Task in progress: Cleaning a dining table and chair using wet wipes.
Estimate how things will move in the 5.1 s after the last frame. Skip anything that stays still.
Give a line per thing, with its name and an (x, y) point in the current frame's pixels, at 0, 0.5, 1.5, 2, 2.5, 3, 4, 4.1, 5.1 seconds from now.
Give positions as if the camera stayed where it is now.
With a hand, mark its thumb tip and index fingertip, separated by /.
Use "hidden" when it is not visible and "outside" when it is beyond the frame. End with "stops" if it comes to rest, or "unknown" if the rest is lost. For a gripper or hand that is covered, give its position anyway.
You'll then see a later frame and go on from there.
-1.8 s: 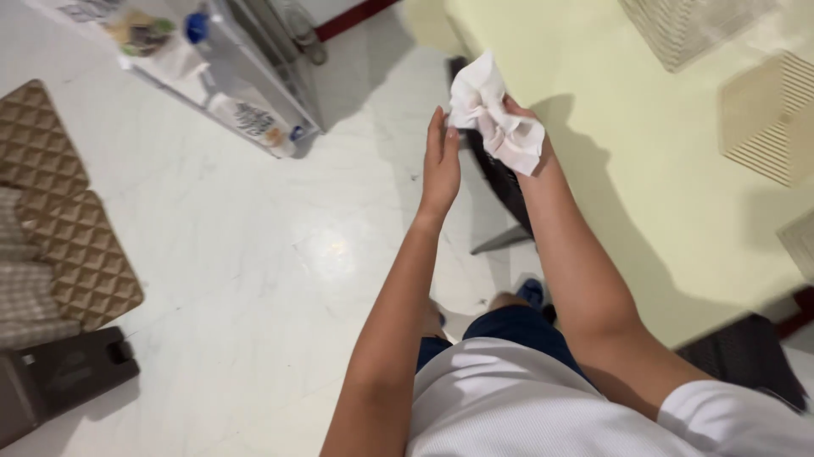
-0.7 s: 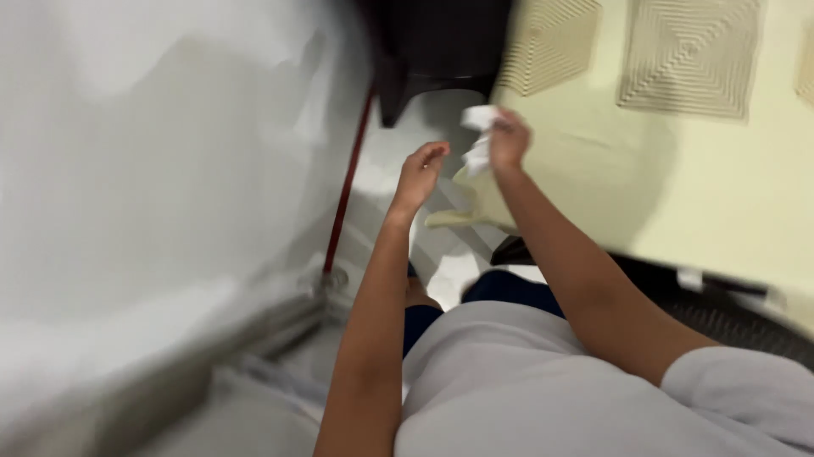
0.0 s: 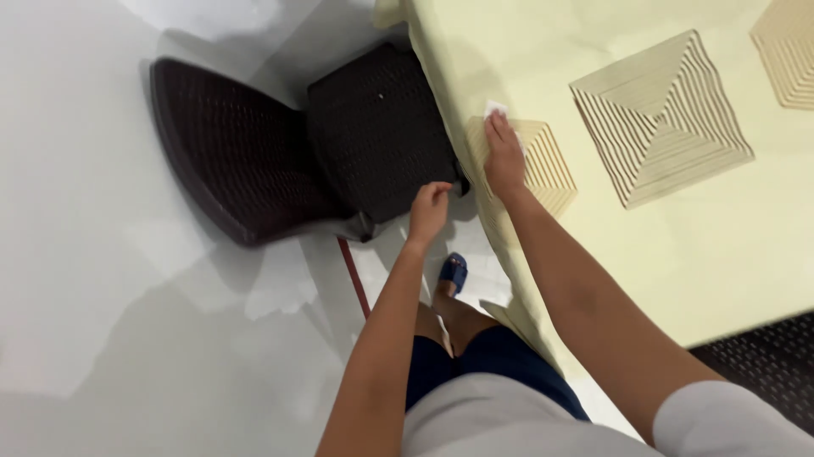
white wet wipe: (501, 122) (396, 79) (345, 88) (421, 194) (440, 204) (476, 241) hidden hidden hidden
dark brown plastic chair: (318, 152) (318, 152) (318, 152) (332, 167) (334, 152) (368, 191) (341, 189) (342, 187) (379, 175)
left hand: (444, 193)/(448, 186) (372, 126)/(376, 124) (345, 128)/(345, 123) (371, 131)/(375, 128) (422, 160)/(421, 148) (458, 228)/(456, 197) (291, 176)/(298, 174) (297, 176)/(297, 179) (343, 165)/(341, 170)
right hand: (495, 149)/(485, 119) (402, 97)/(388, 81) (356, 107)/(343, 94) (431, 187)/(427, 186) (443, 177)/(444, 190) (483, 219)/(478, 222) (303, 264)/(316, 213) (309, 261)/(321, 210) (348, 253)/(360, 228)

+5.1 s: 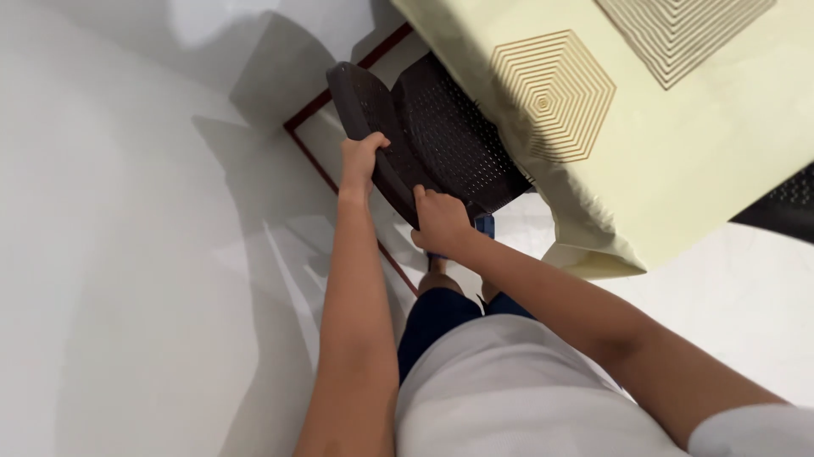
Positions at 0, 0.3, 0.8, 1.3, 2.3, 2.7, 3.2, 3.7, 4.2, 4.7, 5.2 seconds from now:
white wet wipe: hidden hidden (535, 174) (664, 173) (716, 86) (739, 47) outside outside hidden hidden hidden
dark brown plastic chair: (413, 142) (413, 139) (367, 156) stops
left hand: (385, 138)/(384, 145) (381, 123)/(381, 132) (448, 103)/(445, 77) (617, 154)/(619, 117) (705, 131)/(712, 118) (680, 80)/(692, 50) outside outside outside outside outside
right hand: (420, 232)/(424, 201) (417, 216)/(421, 175) (513, 137)/(516, 141) (643, 191)/(670, 167) (664, 206)/(648, 192) (726, 83)/(736, 45) outside outside outside outside outside

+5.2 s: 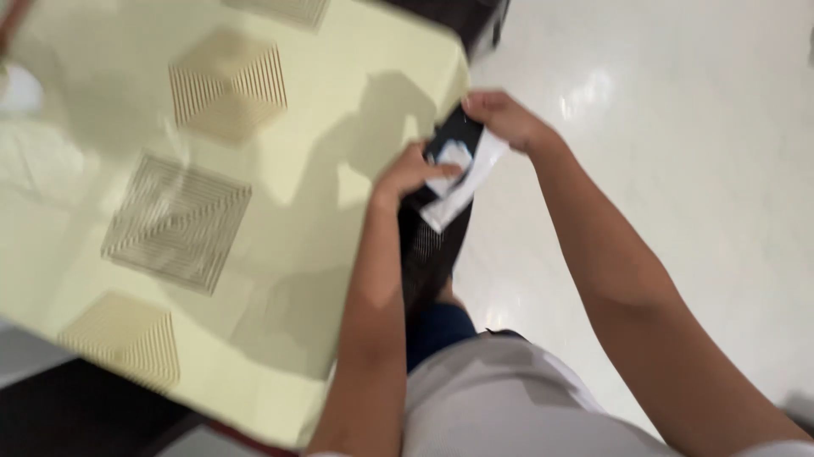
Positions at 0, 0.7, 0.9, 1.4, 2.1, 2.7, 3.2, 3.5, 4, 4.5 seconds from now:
white wet wipe: hidden hidden hidden outside hidden hidden (142, 96) stops
black and white wet wipes pack: (455, 165) (414, 98) (408, 89) (342, 63) (356, 148) (261, 158) (251, 168) stops
left hand: (457, 169)/(450, 146) (399, 95)/(404, 93) (394, 86)/(398, 88) (331, 62)/(336, 70) (347, 156)/(345, 159) (247, 167)/(260, 174) (107, 154)/(87, 184) (101, 143)/(83, 179) (84, 144)/(63, 170) (74, 120)/(53, 144)
right hand: (465, 92)/(462, 113) (429, 58)/(408, 44) (402, 54)/(381, 34) (291, 9)/outside (356, 140)/(325, 156) (191, 146)/(172, 155) (134, 92)/(99, 86) (134, 87)/(99, 81) (107, 37)/(86, 28) (108, 23)/(84, 9)

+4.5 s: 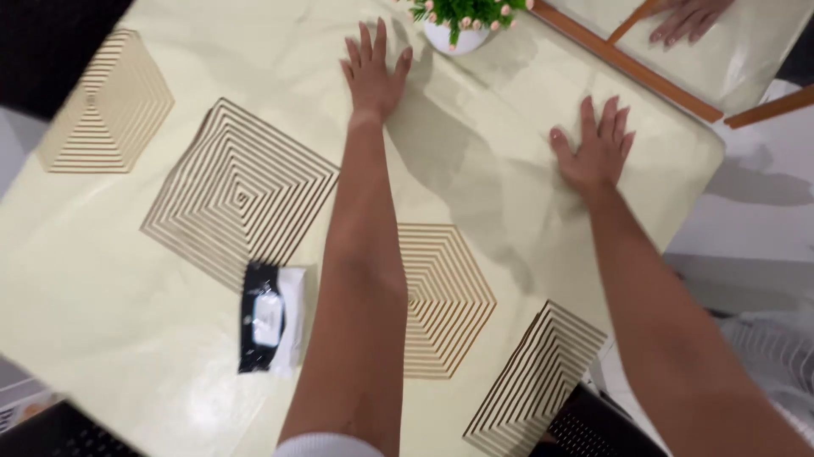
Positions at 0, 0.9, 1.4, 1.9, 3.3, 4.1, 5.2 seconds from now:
pale yellow patterned tablecloth: (394, 216) (332, 305) (327, 300) (309, 306) (351, 224) (372, 230) (378, 264)
left hand: (412, 65)/(381, 31) outside/(165, 445) (150, 392)/(160, 382) (89, 387)/(156, 372) (348, 140)/(347, 102) (407, 74)/(404, 36) (179, 257)/(173, 214)
right hand: (552, 135)/(585, 101) outside outside outside/(283, 444) (434, 205)/(466, 190) (455, 142)/(491, 126) (255, 326)/(279, 304)

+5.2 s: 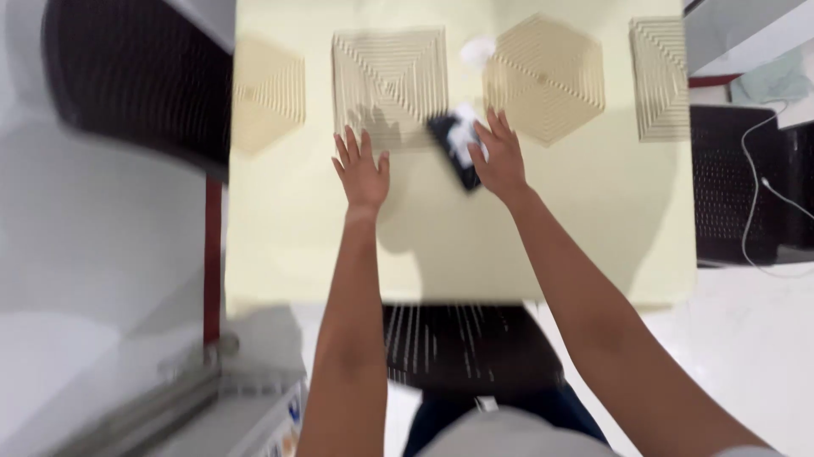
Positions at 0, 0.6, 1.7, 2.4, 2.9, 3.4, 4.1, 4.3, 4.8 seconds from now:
pale yellow patterned tablecloth: (458, 95) (458, 95) (458, 95) (379, 74) (369, 75) (380, 93) (418, 84) (421, 98) (424, 99)
left hand: (386, 154)/(364, 130) (224, 258)/(197, 237) outside outside outside (318, 111)/(351, 91) (312, 114)/(339, 92) (306, 207)/(334, 203) (284, 254)/(318, 254)
right hand: (469, 148)/(473, 126) (324, 210)/(330, 183) (291, 70)/(326, 62) (295, 39)/(333, 51) (293, 48)/(329, 56) (318, 147)/(344, 173) (308, 179)/(333, 197) (316, 259)/(334, 284) (304, 272)/(327, 299)

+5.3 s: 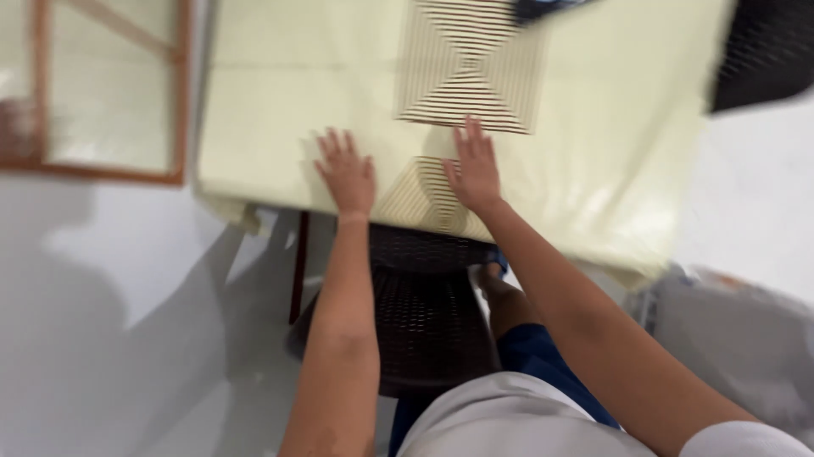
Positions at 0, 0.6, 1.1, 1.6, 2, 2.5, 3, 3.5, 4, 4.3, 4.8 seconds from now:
pale yellow patterned tablecloth: (458, 83) (459, 72) (465, 23) (465, 23) (465, 23) (466, 5) (512, 58) (495, 73) (435, 34) stops
left hand: (375, 159)/(350, 131) (285, 173)/(249, 156) (449, 154)/(422, 134) (720, 56)/(692, 45) (674, 5)/(660, 11) (680, 55)/(679, 72) (673, 80)/(656, 85) (654, 101)/(639, 99) (658, 35)/(653, 45) outside outside
right hand: (447, 160)/(461, 126) (339, 183)/(336, 142) (582, 116)/(581, 99) outside outside outside outside outside outside outside outside

